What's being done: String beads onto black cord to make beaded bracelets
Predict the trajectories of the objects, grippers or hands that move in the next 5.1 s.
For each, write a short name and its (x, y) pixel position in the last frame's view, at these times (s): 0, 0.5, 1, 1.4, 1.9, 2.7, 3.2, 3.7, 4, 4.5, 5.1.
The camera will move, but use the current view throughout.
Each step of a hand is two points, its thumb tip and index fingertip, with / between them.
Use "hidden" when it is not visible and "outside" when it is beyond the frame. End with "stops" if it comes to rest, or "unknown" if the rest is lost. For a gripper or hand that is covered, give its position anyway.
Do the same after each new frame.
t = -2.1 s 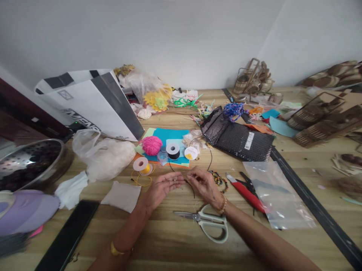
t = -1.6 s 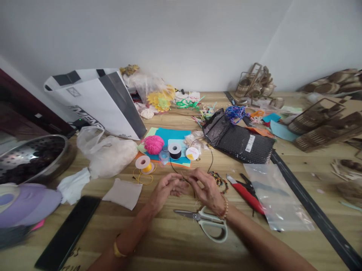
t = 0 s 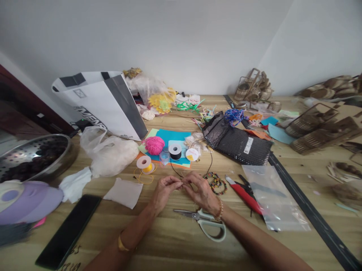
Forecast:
left hand: (182, 183)/(181, 185) (184, 183)/(183, 186) (181, 184)/(180, 183) (181, 181)/(179, 181) (182, 184)/(183, 185) (176, 177)/(176, 177) (179, 179)/(179, 179) (181, 185)/(180, 186) (184, 191)/(184, 191) (185, 188)/(185, 190) (185, 190)/(181, 192)
right hand: (184, 185)/(182, 186) (184, 185)/(183, 187) (186, 182)/(183, 183) (186, 181)/(184, 176) (194, 174)/(185, 168) (191, 183)/(185, 169) (192, 187)/(182, 171) (191, 180)/(185, 175) (185, 186)/(183, 188) (182, 205)/(182, 210) (188, 184)/(180, 175)

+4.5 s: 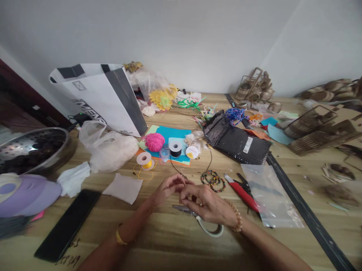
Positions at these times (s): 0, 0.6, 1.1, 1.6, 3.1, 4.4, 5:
left hand: (186, 185)/(185, 187) (185, 187)/(181, 189) (177, 178)/(175, 181) (184, 185)/(181, 187) (183, 179)/(179, 178) (183, 180)/(181, 179) (183, 182)/(182, 179)
right hand: (182, 202)/(182, 206) (188, 181)/(180, 172) (194, 174)/(191, 177) (186, 189)/(178, 185) (188, 179)/(190, 182) (185, 181)/(186, 184) (183, 179)/(185, 183)

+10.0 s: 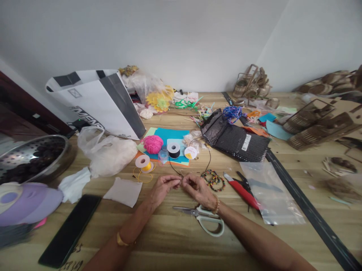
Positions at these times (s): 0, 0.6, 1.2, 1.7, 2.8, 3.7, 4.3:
right hand: (183, 184)/(184, 188) (183, 185)/(184, 189) (182, 184)/(183, 188) (185, 177)/(184, 184) (183, 181)/(183, 184) (193, 170)/(194, 173) (194, 169)/(195, 173)

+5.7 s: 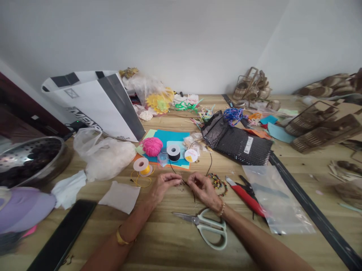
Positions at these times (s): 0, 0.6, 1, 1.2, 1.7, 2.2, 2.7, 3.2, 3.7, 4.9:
left hand: (181, 182)/(182, 179) (183, 182)/(182, 181) stops

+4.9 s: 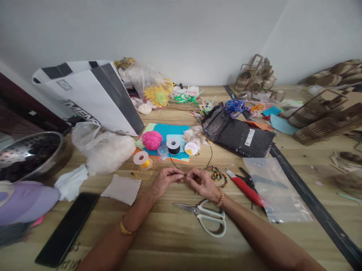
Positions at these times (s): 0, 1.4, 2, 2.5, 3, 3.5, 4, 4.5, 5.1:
left hand: (184, 177)/(184, 176) (184, 178)/(185, 177) (184, 176)/(185, 177) (185, 175)/(188, 178) (184, 174)/(187, 177) (184, 174)/(186, 176) (184, 176)/(186, 177) (191, 182)/(190, 187) (190, 179)/(189, 183)
right hand: (186, 179)/(188, 183) (186, 179)/(187, 182) (186, 176)/(186, 179) (186, 179)/(186, 177) (186, 178)/(185, 176) (185, 177)/(186, 178) (189, 174)/(189, 175) (188, 184)/(188, 185) (189, 183)/(189, 183)

